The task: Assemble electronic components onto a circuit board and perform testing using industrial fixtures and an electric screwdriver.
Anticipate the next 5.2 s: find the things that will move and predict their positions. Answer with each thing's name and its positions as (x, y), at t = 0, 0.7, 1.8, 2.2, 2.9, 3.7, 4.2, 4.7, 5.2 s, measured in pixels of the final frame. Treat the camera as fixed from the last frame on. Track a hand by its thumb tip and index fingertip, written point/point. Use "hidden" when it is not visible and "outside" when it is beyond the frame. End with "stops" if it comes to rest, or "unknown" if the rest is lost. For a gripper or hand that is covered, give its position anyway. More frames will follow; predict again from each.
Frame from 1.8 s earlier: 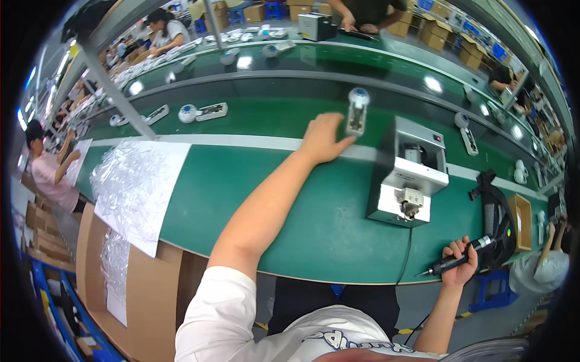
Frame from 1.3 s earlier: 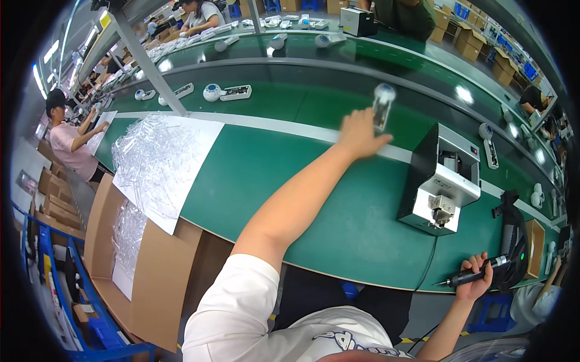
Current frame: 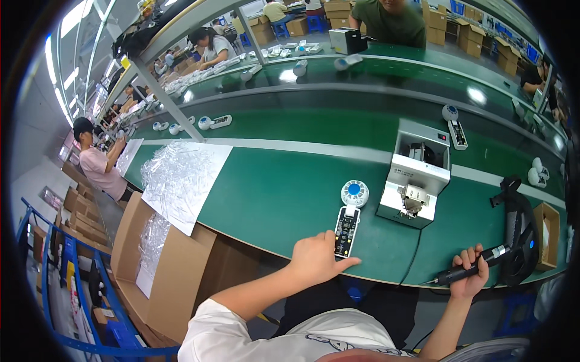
black electric screwdriver: (469, 265) (466, 273) (407, 238) (402, 236) (454, 229) (390, 234) (381, 230) (376, 226) (468, 265)
white handheld fan with exposed circuit board: (349, 219) (354, 227) (362, 233) (361, 233) (360, 231) (361, 226) stops
left hand: (348, 256)/(328, 244) (365, 206)/(369, 190) (368, 217)/(371, 198) (368, 218)/(370, 199) (368, 219)/(368, 199) (368, 213)/(367, 193) (369, 213)/(367, 194) (370, 213)/(368, 194) (351, 159)/(341, 146)
right hand: (482, 259)/(480, 249) (484, 263)/(485, 235) (386, 227)/(409, 206) (380, 226)/(403, 206) (435, 208)/(459, 197) (371, 224)/(394, 204) (367, 226)/(389, 203) (358, 228)/(375, 204) (483, 254)/(486, 240)

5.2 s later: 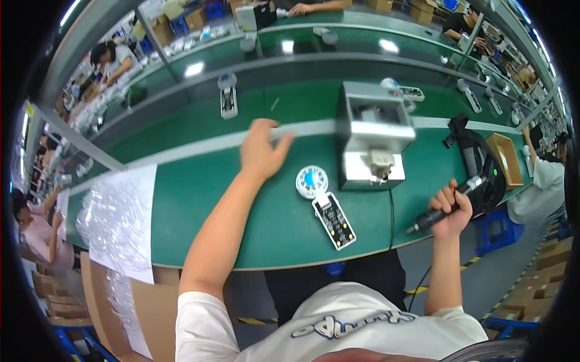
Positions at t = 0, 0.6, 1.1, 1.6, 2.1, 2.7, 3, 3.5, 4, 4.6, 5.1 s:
black electric screwdriver: (446, 206) (441, 203) (442, 204) (443, 204) (445, 199) (437, 171) (420, 200) (413, 221) (438, 176) (405, 223) (411, 236)
white handheld fan with exposed circuit board: (325, 206) (325, 206) (325, 206) (318, 194) (322, 189) (321, 193) (325, 191) (327, 190) (323, 192) (329, 190) (322, 188)
white handheld fan with exposed circuit board: (227, 96) (197, 112) (220, 188) (214, 191) stops
left hand: (287, 136)/(271, 125) (200, 133)/(189, 138) (240, 207)/(218, 197) (313, 176)/(308, 151) (321, 170)/(304, 152) (318, 171)/(301, 155) (319, 171)/(302, 154) (321, 170)/(303, 154) (319, 172)/(302, 154) (322, 172)/(303, 156) (319, 169)/(299, 154)
right hand: (458, 192)/(455, 178) (438, 200)/(436, 190) (441, 199)/(438, 189) (445, 199)/(441, 187) (453, 189)/(448, 172) (399, 166)/(411, 141) (386, 199)/(399, 169) (382, 220)/(396, 197) (404, 162)/(426, 144) (380, 227)/(391, 192) (384, 244)/(398, 221)

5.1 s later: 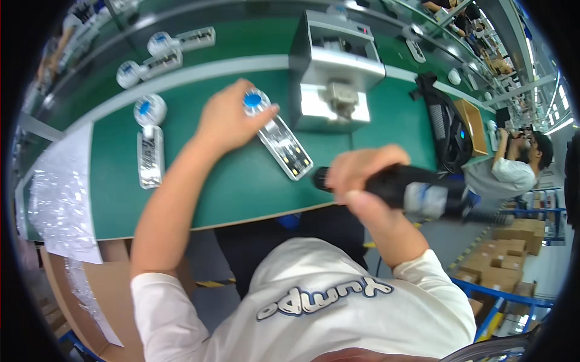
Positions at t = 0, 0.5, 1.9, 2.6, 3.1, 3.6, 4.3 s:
black electric screwdriver: (391, 187) (421, 178) (418, 167) (446, 136) (402, 157) (384, 144) (427, 140)
white handheld fan with exposed circuit board: (276, 134) (215, 73) (164, 53) stops
white handheld fan with exposed circuit board: (337, 13) (337, 13) (330, 67) (288, 152) stops
left hand: (275, 109)/(253, 93) (222, 47)/(187, 52) (230, 67)/(214, 42) (277, 136)/(269, 104) (280, 135)/(269, 104) (284, 133)/(270, 105) (283, 131)/(272, 107)
right hand: (358, 195)/(377, 168) (430, 172)/(425, 162) (421, 162)/(415, 148) (407, 111)/(426, 97) (370, 140)/(391, 112) (348, 132)/(364, 99) (398, 113)/(426, 101)

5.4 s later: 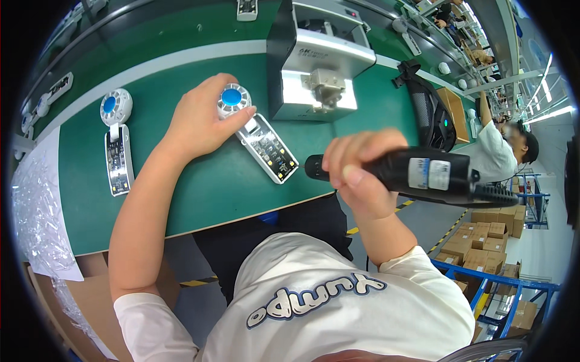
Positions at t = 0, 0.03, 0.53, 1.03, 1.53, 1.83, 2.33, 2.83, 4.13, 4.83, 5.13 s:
black electric screwdriver: (390, 170) (388, 168) (420, 107) (362, 139) (346, 115) (431, 116) (397, 151) (377, 172) (400, 152) stops
white handheld fan with exposed circuit board: (256, 134) (256, 133) (254, 135) (251, 133) (251, 132) (252, 133) (250, 128) (249, 129) outside stops
white handheld fan with exposed circuit board: (246, 9) (246, 9) (246, 9) (246, 9) (246, 9) (246, 9) (246, 9) (246, 9) (92, 48) outside outside
left hand: (245, 111)/(233, 85) (245, 110)/(233, 84) (245, 111)/(231, 87) (245, 110)/(231, 83) (247, 109)/(229, 86) (245, 110)/(228, 88) (240, 104)/(223, 83) (242, 104)/(223, 86) (94, 51)/(79, 63) outside outside
right hand: (348, 169)/(371, 135) (346, 171)/(368, 137) (375, 91)/(398, 64) (308, 130)/(337, 90) (275, 118)/(296, 81) (396, 86)/(420, 68) (356, 141)/(379, 112) (330, 172)/(350, 139) (405, 146)/(403, 138) (404, 143)/(400, 135) (404, 148)/(401, 139)

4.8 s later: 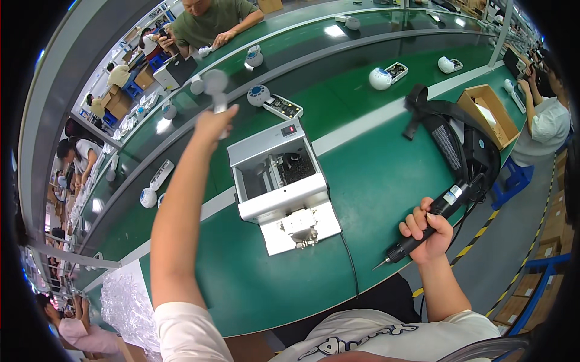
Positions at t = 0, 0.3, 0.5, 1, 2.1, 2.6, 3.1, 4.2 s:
black electric screwdriver: (428, 222) (430, 224) (433, 223) (426, 223) (425, 218) (425, 218) (424, 243) (303, 296)
white handheld fan with exposed circuit board: (183, 279) (183, 279) (183, 279) (183, 279) (170, 286) (164, 294) stops
white handheld fan with exposed circuit board: (217, 101) (236, 91) (234, 85) (150, 157) (180, 274) (168, 277) stops
white handheld fan with exposed circuit board: (275, 102) (275, 102) (271, 104) (189, 194) (203, 269) (203, 269) (279, 272) (280, 274)
left hand: (235, 109)/(226, 116) (252, 98)/(239, 107) (254, 92)/(244, 101) (172, 160)/(169, 163) (195, 285)/(171, 284) (192, 258)/(165, 247) (268, 260)/(255, 230) (267, 268)/(257, 244)
right hand: (431, 215)/(426, 206) (432, 222)/(427, 211) (433, 223)/(428, 212) (433, 211)/(428, 202) (430, 202)/(427, 196) (429, 205)/(424, 197) (430, 232)/(424, 219) (274, 290)/(273, 264)

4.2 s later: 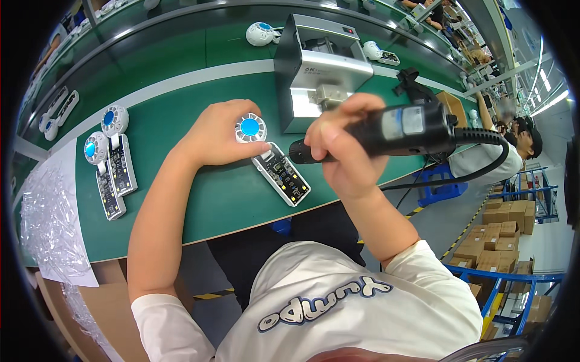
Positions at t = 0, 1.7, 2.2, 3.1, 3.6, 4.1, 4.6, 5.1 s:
black electric screwdriver: (373, 136) (387, 161) (414, 111) (346, 131) (429, 110) (400, 171) (382, 184) (376, 186)
white handheld fan with exposed circuit board: (271, 160) (267, 151) stops
left hand: (262, 147)/(254, 120) (257, 137)/(246, 112) (252, 137)/(246, 111) (260, 138)/(248, 114) (258, 137)/(247, 113) (259, 135)/(246, 111) (254, 135)/(246, 112) (253, 131)/(243, 110)
right hand: (332, 132)/(348, 99) (348, 162)/(359, 132) (370, 87)/(397, 73) (296, 130)/(311, 98) (399, 85)/(420, 73) (367, 166)/(388, 136) (346, 185)/(366, 156) (330, 190)/(350, 165)

